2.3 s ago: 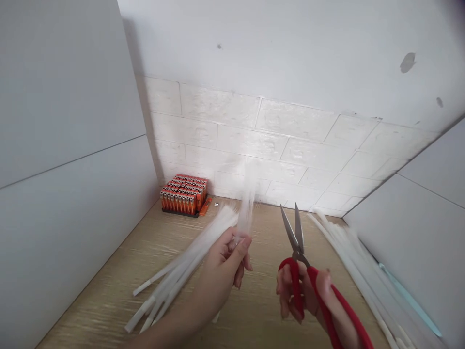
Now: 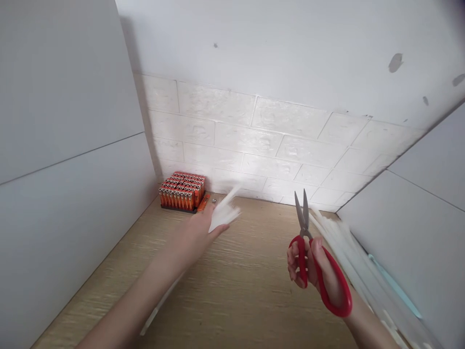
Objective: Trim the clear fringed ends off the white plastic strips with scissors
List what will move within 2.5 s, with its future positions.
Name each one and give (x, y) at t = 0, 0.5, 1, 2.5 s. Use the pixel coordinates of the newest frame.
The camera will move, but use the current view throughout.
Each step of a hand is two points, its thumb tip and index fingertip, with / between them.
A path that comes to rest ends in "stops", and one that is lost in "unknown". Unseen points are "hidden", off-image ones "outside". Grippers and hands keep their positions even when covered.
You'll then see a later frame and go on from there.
red-handled scissors: (307, 238) (325, 229) (346, 239) (361, 283)

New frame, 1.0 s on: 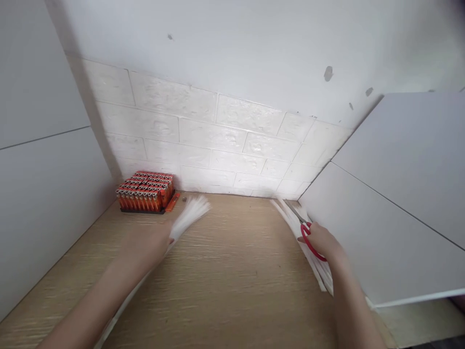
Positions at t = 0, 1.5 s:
red-handled scissors: (304, 224) (312, 258)
left hand: (169, 236)/(169, 235) (208, 239)/(207, 247)
right hand: (301, 236)/(309, 235) (314, 265)/(319, 277)

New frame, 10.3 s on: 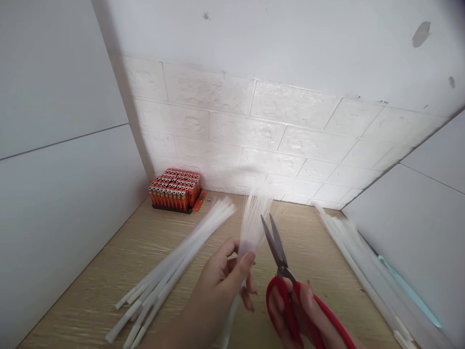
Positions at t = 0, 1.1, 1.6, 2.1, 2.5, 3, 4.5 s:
red-handled scissors: (283, 271) hidden hidden (277, 287) (274, 287) (275, 287) (281, 279)
white fringed plastic strip: (245, 254) (232, 242) (238, 250) (246, 259) (248, 258) (248, 259) (247, 244)
left hand: (258, 250)/(255, 267) (240, 237)/(240, 251) (248, 241)/(248, 254) (262, 254)/(259, 269) (263, 255)/(260, 270) (265, 254)/(261, 271) (247, 240)/(248, 233)

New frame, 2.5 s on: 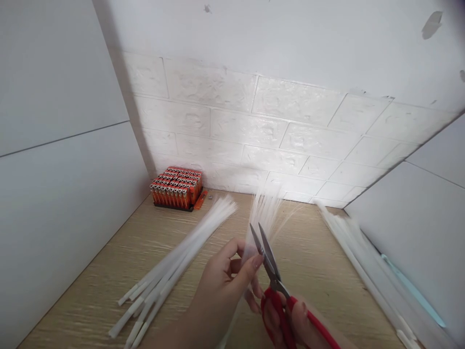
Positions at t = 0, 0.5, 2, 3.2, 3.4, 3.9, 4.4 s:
red-handled scissors: (276, 285) (276, 285) (283, 277) (281, 273) (285, 268) (291, 257) (329, 262)
white fringed plastic strip: (249, 256) (249, 256) (249, 242) (262, 256) (250, 241) (202, 234) hidden
left hand: (265, 253)/(262, 268) (266, 252)/(263, 269) (249, 238)/(250, 231) (264, 255)/(264, 256) (251, 239)/(248, 236) (207, 223)/(208, 227) (208, 229)/(206, 218)
right hand: (273, 325)/(261, 321) (272, 323)/(262, 324) (285, 312)/(270, 308) (278, 300)/(265, 296) (279, 295)/(268, 292) (285, 275)/(276, 277) unknown

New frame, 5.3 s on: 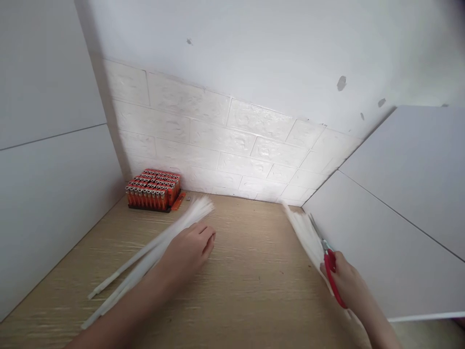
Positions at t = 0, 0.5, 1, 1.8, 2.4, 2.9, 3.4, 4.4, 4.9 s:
red-handled scissors: (328, 252) (346, 254) (338, 262) (278, 280) (338, 272) (318, 285) (286, 272) (240, 253) (235, 258)
white fringed plastic strip: hidden hidden (309, 273) (257, 253) (313, 255) (299, 269) (216, 239) (214, 232) (220, 236)
white fringed plastic strip: hidden hidden (311, 268) (256, 248) (318, 252) (307, 249) stops
left hand: (213, 235)/(214, 242) (232, 253)/(232, 264) (294, 247)/(295, 270) (261, 227)/(264, 235) (295, 254)/(294, 259) (287, 233)/(296, 247) (230, 218)/(237, 227) (224, 228)/(219, 241) (231, 236)/(225, 248)
right hand: (323, 261)/(330, 267) (326, 255)/(332, 265) (310, 261)/(315, 265) (256, 291)/(262, 289) (325, 275)/(334, 284) (295, 278)/(300, 286) unknown

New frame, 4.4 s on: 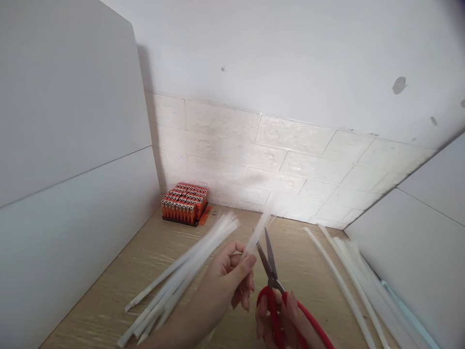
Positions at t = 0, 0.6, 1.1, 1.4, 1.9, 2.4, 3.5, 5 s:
red-handled scissors: (273, 282) (268, 287) (266, 286) (266, 287) (267, 287) (266, 288) (297, 278) hidden
white fringed plastic strip: (246, 255) (252, 261) (252, 261) (252, 261) (252, 261) (250, 260) (207, 242) hidden
left hand: (257, 253)/(250, 266) (265, 264)/(257, 275) (266, 264)/(258, 277) (267, 264)/(257, 276) (268, 265)/(258, 277) (264, 261)/(255, 272) (213, 243)/(209, 238) (266, 285)/(267, 293)
right hand: (276, 285)/(268, 283) (262, 306)/(251, 305) (254, 309)/(244, 311) (254, 311)/(244, 312) (253, 315)/(243, 314) (255, 316)/(245, 316) (282, 284)/(289, 295) unknown

